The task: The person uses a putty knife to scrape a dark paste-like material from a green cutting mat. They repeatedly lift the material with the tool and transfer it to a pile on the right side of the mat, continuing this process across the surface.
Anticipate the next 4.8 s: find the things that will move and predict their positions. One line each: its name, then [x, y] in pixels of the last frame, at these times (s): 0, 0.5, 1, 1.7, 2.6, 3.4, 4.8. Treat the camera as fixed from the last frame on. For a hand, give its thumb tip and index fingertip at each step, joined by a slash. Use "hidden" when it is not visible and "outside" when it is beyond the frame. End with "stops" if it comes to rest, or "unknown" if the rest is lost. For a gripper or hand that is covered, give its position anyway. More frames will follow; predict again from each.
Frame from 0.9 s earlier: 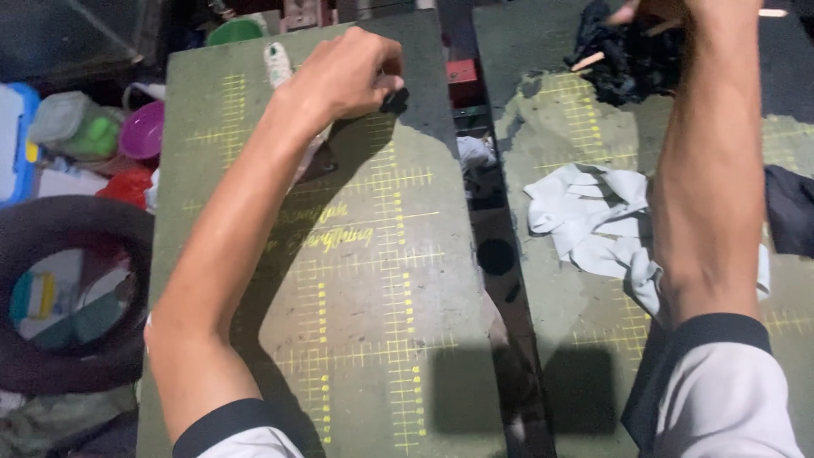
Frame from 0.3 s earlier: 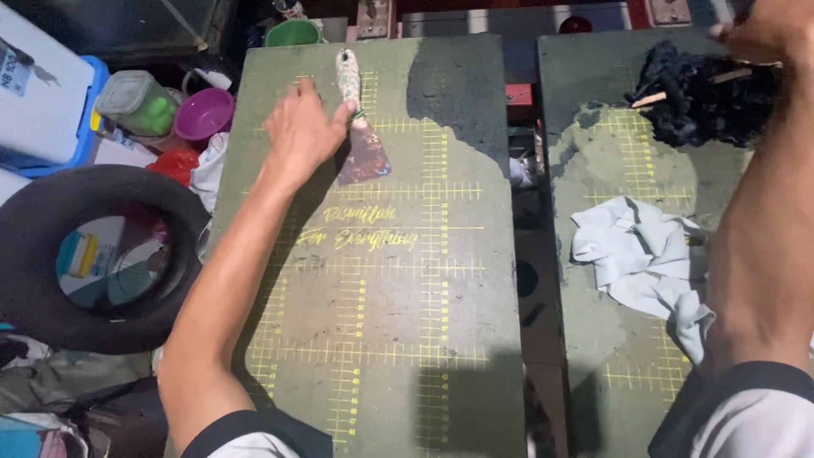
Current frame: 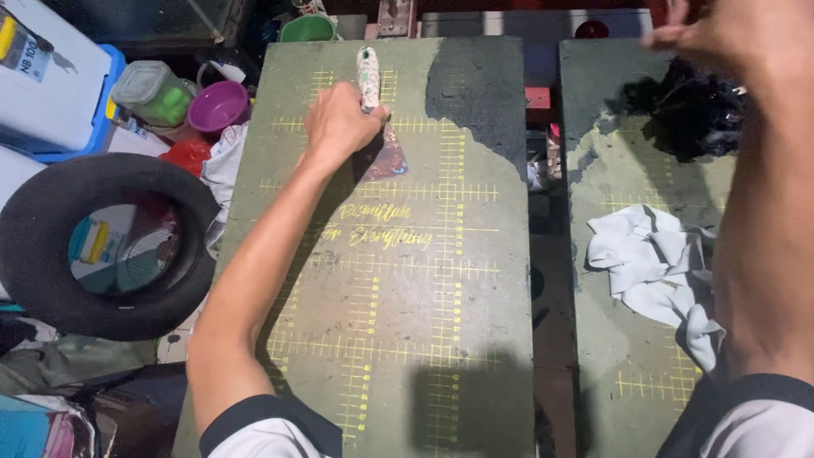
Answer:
putty knife with paint-speckled white handle: [375, 116] [391, 113] [405, 74] [369, 130] [377, 136] [386, 138] [394, 132]
left hand: [388, 111]/[362, 121] [398, 102]/[391, 90] [411, 76]/[402, 48] [401, 130]/[408, 121] [400, 125]/[402, 127] [414, 119]/[406, 129] [418, 111]/[411, 123]
right hand: [652, 42]/[685, 34] [462, 101]/[471, 105] [422, 132]/[431, 127] [426, 126]/[432, 124] [428, 141]/[437, 132] [445, 132]/[440, 123] [442, 133]/[448, 127]

